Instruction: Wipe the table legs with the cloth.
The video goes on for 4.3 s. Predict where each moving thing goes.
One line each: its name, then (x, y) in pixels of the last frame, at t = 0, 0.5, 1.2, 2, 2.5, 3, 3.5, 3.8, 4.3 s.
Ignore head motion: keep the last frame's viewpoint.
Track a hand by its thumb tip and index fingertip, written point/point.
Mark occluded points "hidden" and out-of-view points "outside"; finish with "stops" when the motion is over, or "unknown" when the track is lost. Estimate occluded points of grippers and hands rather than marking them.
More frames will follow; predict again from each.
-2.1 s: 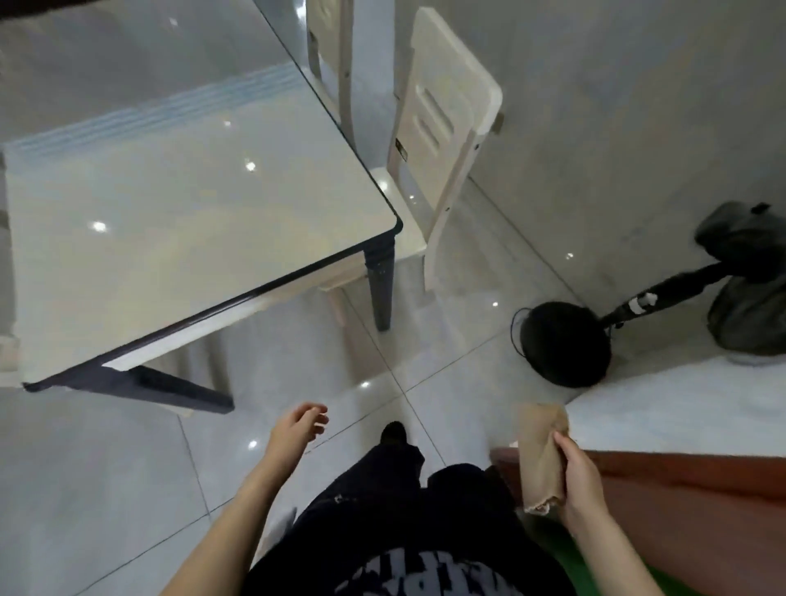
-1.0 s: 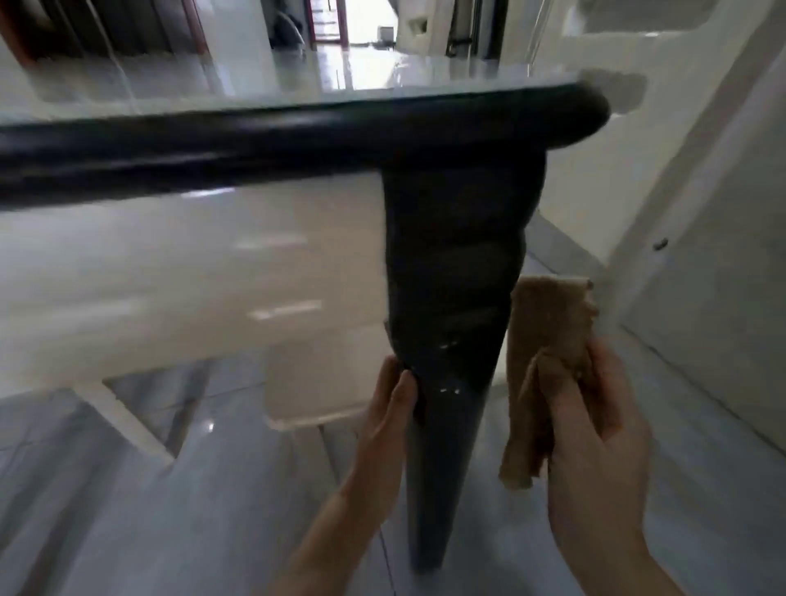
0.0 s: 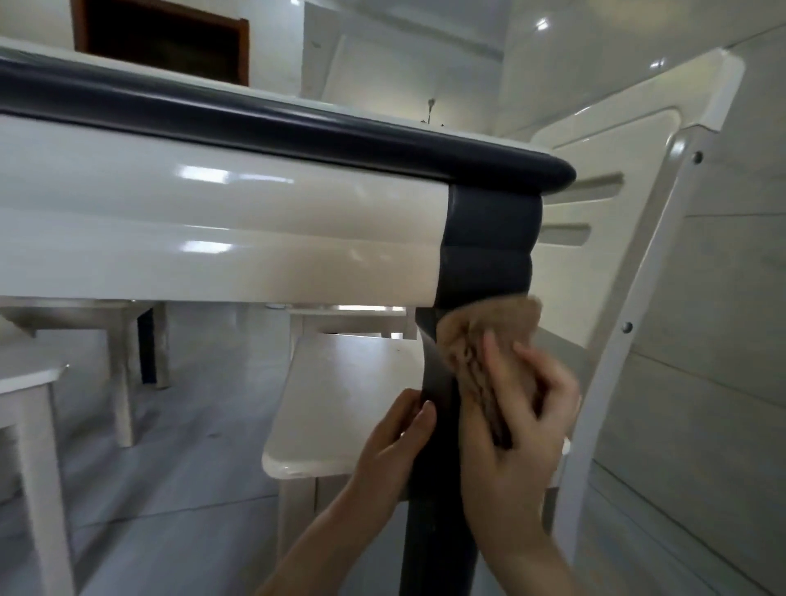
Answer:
brown cloth: (488, 350) (487, 335) (501, 469) (488, 562) outside outside (484, 514) (463, 575) (477, 575)
right hand: (469, 386)/(492, 336) (477, 370)/(506, 319) (477, 492)/(511, 442) (469, 569)/(502, 537) unknown

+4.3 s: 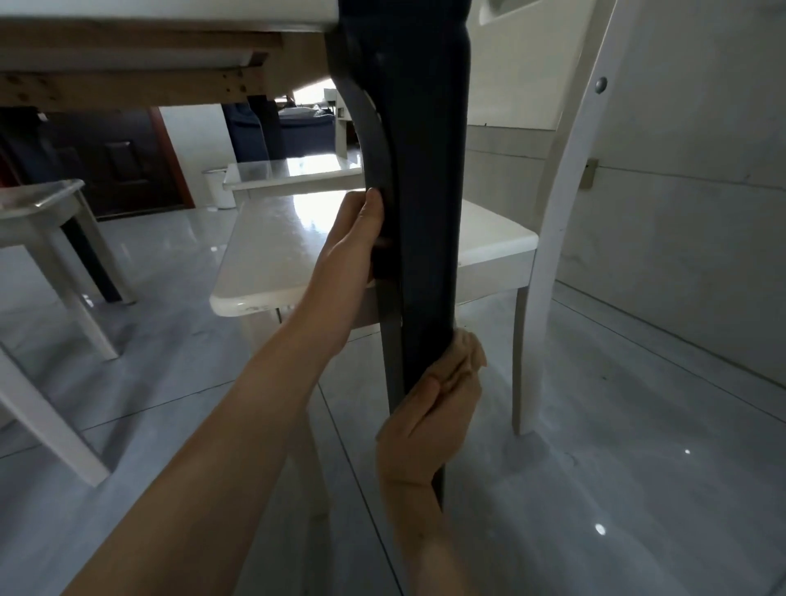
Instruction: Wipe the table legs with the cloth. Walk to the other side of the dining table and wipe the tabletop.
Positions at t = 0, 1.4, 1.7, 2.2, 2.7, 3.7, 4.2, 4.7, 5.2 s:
brown cloth: (454, 362) (461, 368) outside hidden hidden hidden hidden hidden hidden
left hand: (377, 190)/(401, 203) (380, 210)/(397, 196) (316, 321)/(404, 272) unknown
right hand: (436, 370)/(442, 350) (485, 346)/(463, 340) outside/(669, 284) unknown

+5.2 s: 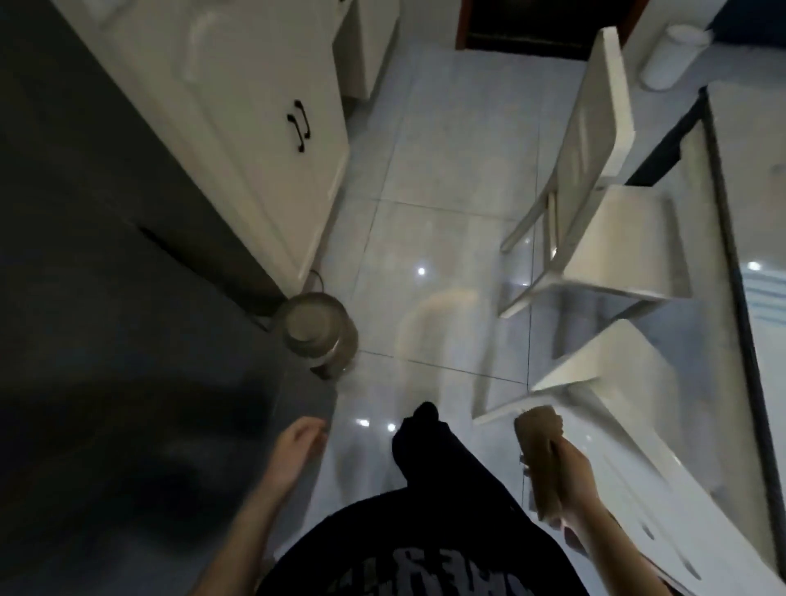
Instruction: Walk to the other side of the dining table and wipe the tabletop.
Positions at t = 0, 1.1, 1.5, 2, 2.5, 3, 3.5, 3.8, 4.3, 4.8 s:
brown cloth: (539, 460) (525, 167) (528, 71) (538, 23) (569, 16) outside outside outside outside outside
left hand: (316, 432)/(328, 432) (390, 100)/(397, 101) (396, 56)/(400, 60) outside outside outside outside outside outside outside
right hand: (551, 436)/(535, 446) (538, 154)/(527, 165) (536, 58)/(525, 70) (549, 9)/(540, 22) (584, 6)/(574, 20) outside outside outside outside outside

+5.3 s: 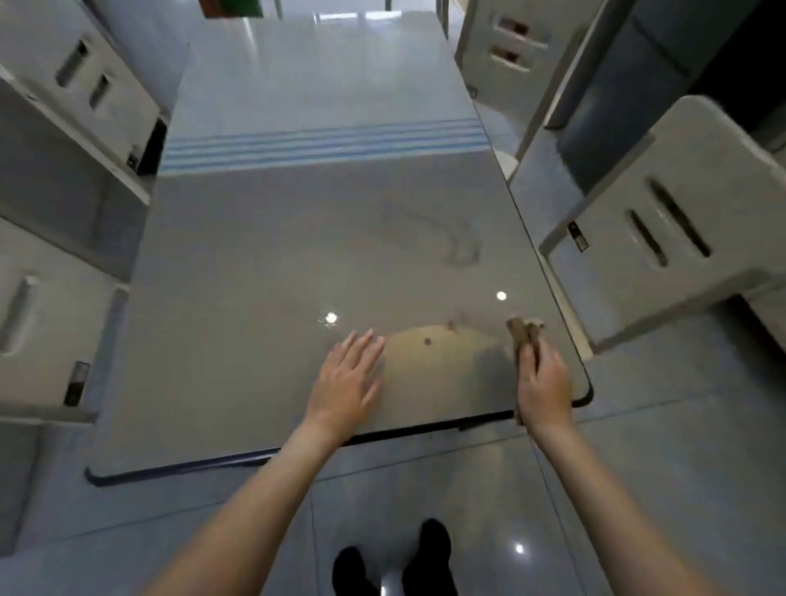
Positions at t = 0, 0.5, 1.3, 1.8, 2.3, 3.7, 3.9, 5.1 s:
brown cloth: (523, 344) (490, 252) (476, 234) (472, 311) (446, 376) (412, 130) (354, 244) (437, 159)
right hand: (526, 347)/(520, 342) (496, 265)/(497, 245) (488, 244)/(484, 224) (491, 325)/(479, 302) (466, 388)/(450, 367) (415, 129)/(416, 115) (371, 249)/(355, 238) (441, 164)/(437, 147)

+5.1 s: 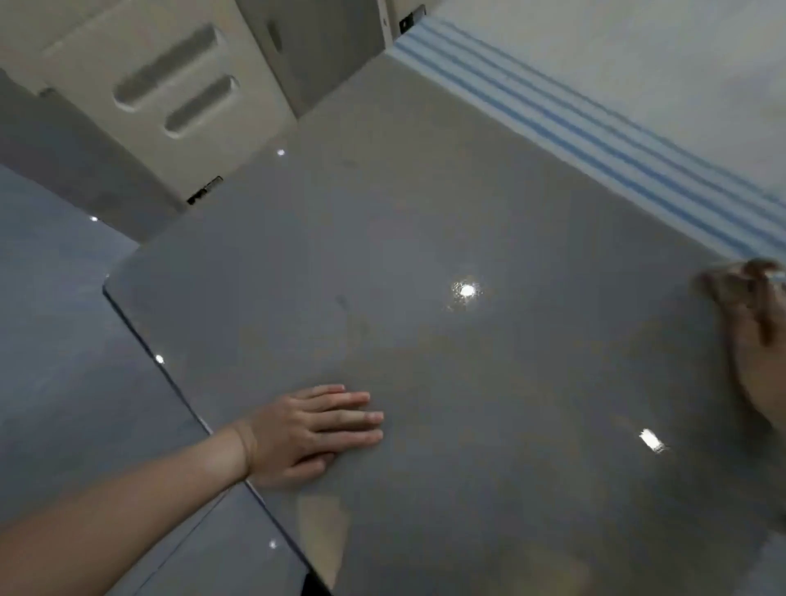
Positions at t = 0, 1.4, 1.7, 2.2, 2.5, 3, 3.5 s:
brown cloth: (741, 289) (494, 426) (481, 445) (393, 308) (363, 268) (505, 159) (287, 344)
left hand: (330, 449)/(378, 424) (317, 458)/(368, 431) (193, 299)/(220, 257) (200, 295)/(224, 259) (200, 295)/(224, 261) (202, 297)/(225, 260) (201, 289)/(223, 260)
right hand: (739, 305)/(765, 272) (483, 461)/(512, 433) (456, 471)/(499, 450) (399, 330)/(410, 300) (366, 289)/(384, 261) (505, 167)/(524, 147) (298, 349)/(271, 354)

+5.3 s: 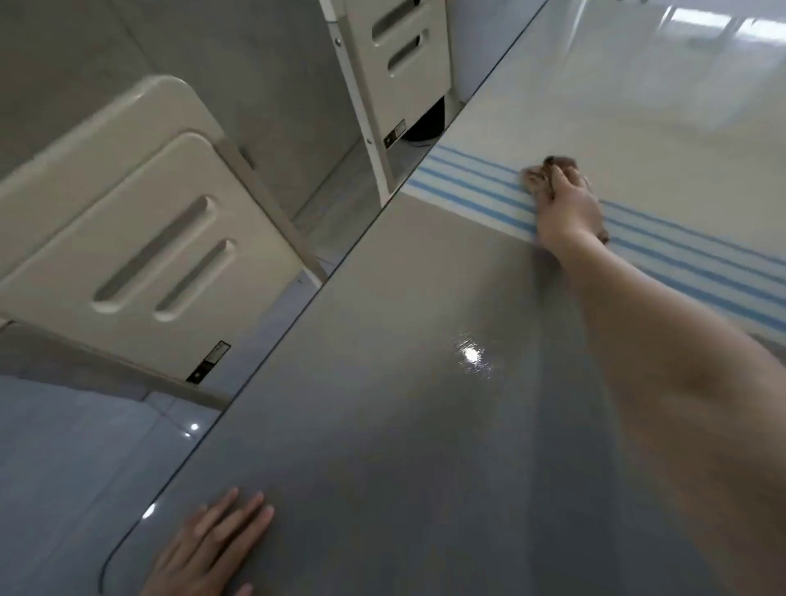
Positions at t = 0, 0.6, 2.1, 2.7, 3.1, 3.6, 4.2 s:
brown cloth: (549, 179) (469, 317) outside outside outside outside outside
left hand: (255, 568)/(267, 504) (250, 580)/(269, 504) (244, 587)/(267, 513) (241, 590)/(267, 515) outside/(266, 517) (258, 556)/(278, 485) (248, 584)/(266, 505)
right hand: (541, 189)/(551, 170) (488, 330)/(477, 300) outside outside outside outside outside

